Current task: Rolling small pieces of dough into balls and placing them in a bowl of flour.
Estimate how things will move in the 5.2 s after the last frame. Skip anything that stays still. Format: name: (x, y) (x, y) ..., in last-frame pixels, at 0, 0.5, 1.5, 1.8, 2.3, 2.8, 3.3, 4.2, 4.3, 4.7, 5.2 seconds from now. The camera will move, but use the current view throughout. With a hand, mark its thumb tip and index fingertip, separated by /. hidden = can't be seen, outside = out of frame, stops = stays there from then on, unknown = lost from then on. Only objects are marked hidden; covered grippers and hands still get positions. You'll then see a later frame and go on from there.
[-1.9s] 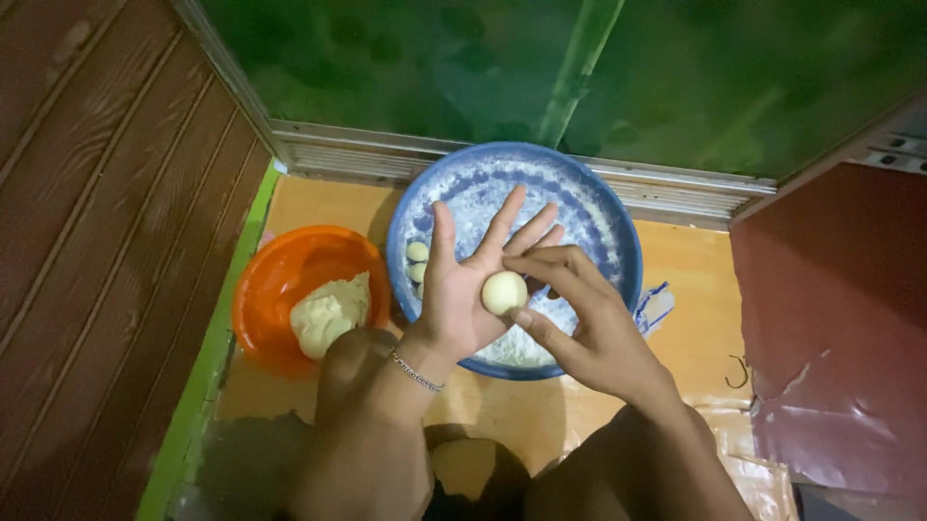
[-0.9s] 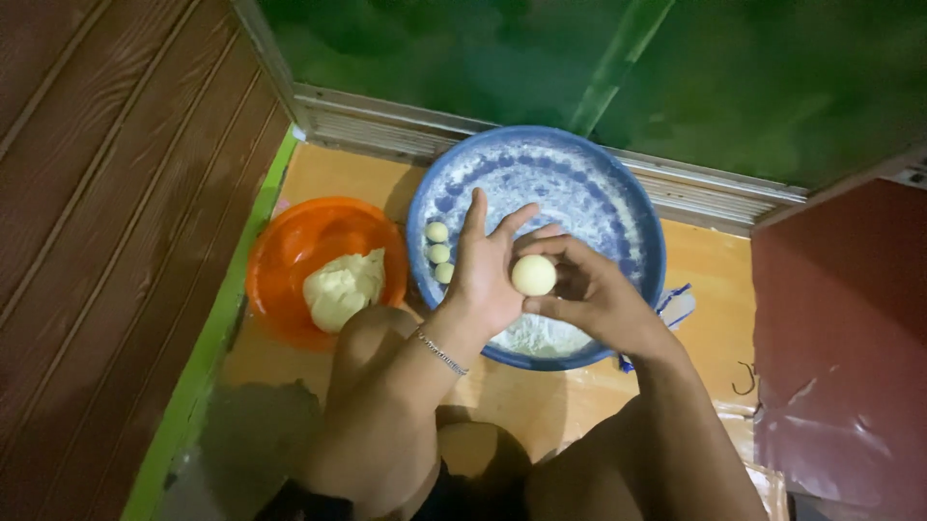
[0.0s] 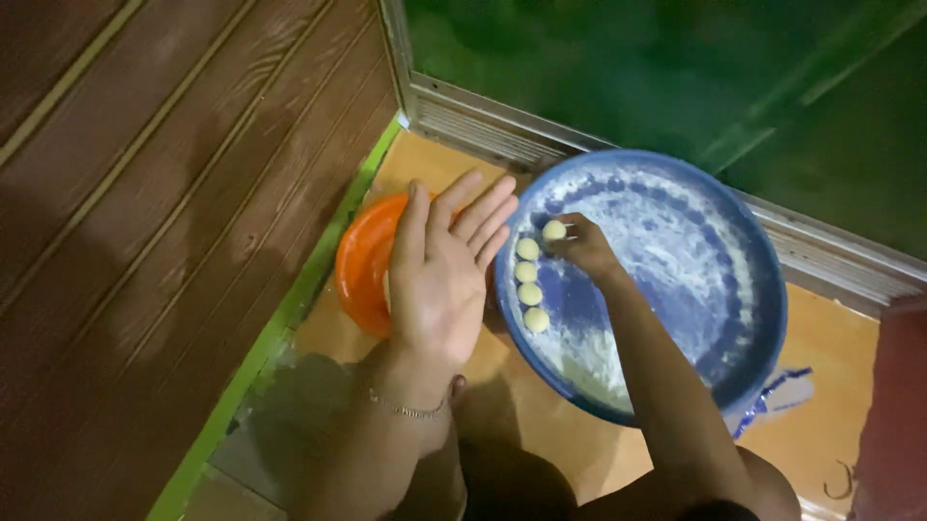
smooth pale dough ball: (553, 232) (534, 225) stops
small piece of pale dough: hidden hidden hidden hidden hidden hidden hidden (451, 248) (450, 250) (445, 224) (452, 222)
metal fork: hidden hidden hidden (417, 334) (444, 340) (435, 308) (444, 297) (445, 285) (442, 282) (445, 288) (447, 289)
left hand: (409, 180)/(481, 162) (405, 180)/(464, 157) (407, 189)/(464, 164) (344, 219)/(404, 185) (461, 264)/(447, 229) (458, 261)/(449, 243) (453, 263)/(448, 256) (444, 253)/(453, 249) (445, 256)/(452, 253) (453, 240)/(450, 225) (440, 252)/(434, 244)
right hand: (550, 242)/(554, 223) (536, 221)/(535, 213) (543, 225)/(526, 212) (542, 234)/(532, 215) (456, 325)/(458, 309) (450, 331)/(440, 328) (461, 338)/(458, 321) (461, 311)/(449, 314) (459, 303)/(447, 306) (461, 300)/(449, 306) (468, 320)/(457, 321)

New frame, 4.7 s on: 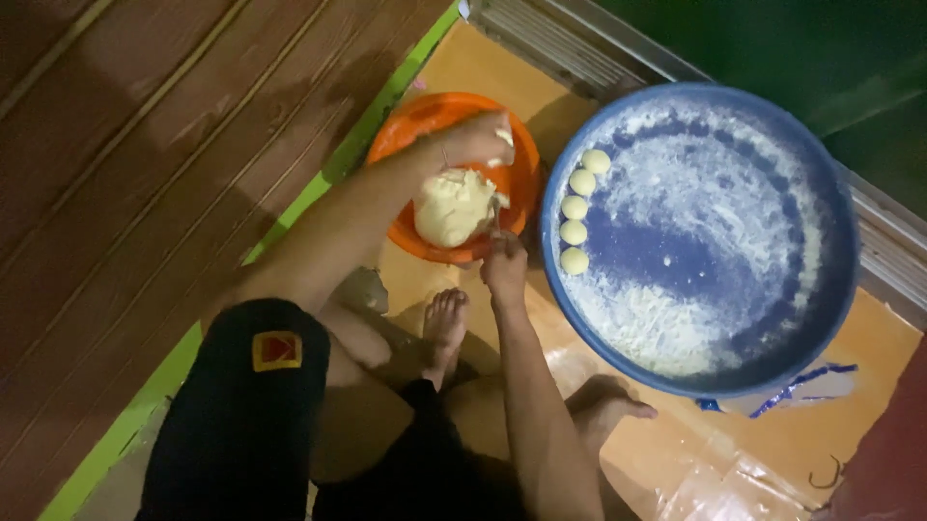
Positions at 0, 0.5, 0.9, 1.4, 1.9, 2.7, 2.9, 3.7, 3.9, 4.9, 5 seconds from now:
small piece of pale dough: (501, 145) (511, 143) (519, 142) (530, 141) (534, 190) hidden hidden hidden hidden (850, 410) (843, 407)
metal fork: (495, 221) (500, 224) (496, 226) (505, 217) (553, 260) outside stops
left hand: (506, 166)/(506, 146) (488, 176)/(482, 165) (503, 180)/(497, 171) (548, 130)/(543, 135) (556, 132)/(550, 175) (728, 322)/(835, 355) (778, 368)/(923, 386) (652, 333)/(753, 324) (679, 363)/(752, 314) (819, 416)/(814, 376) (812, 413)/(807, 373)
right hand: (500, 236)/(485, 240) (505, 261)/(491, 258) (501, 268)/(488, 264) (504, 250)/(497, 241) (490, 269)/(493, 269) (730, 419)/(779, 356) (727, 499)/(733, 416) (723, 465)/(711, 391) (667, 461)/(663, 387) (827, 434)/(865, 384) (813, 436)/(855, 378)

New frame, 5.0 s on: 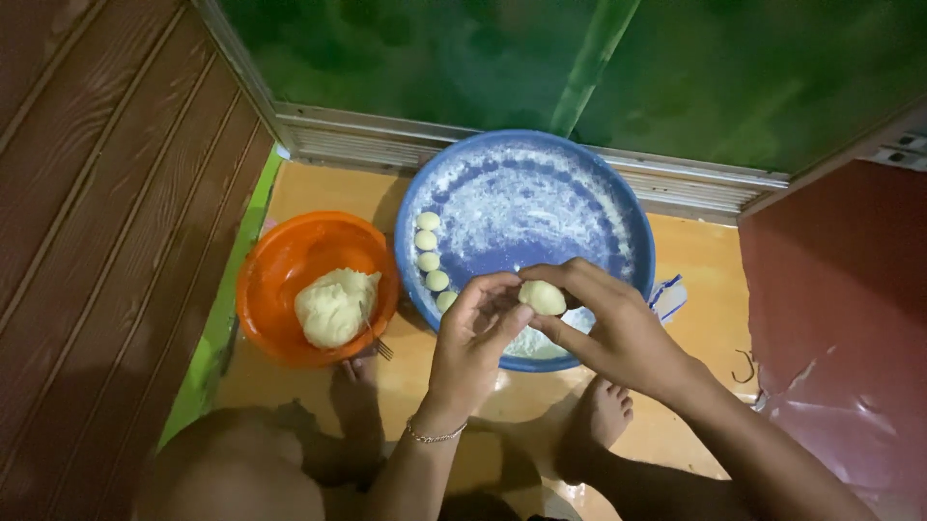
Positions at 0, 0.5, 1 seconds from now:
small piece of pale dough: (542, 298) (536, 299) (587, 287)
left hand: (530, 312)/(525, 288) (532, 309)/(521, 293) (487, 297)/(499, 287)
right hand: (536, 326)/(525, 277) (530, 322)/(521, 285) (579, 308)/(572, 287)

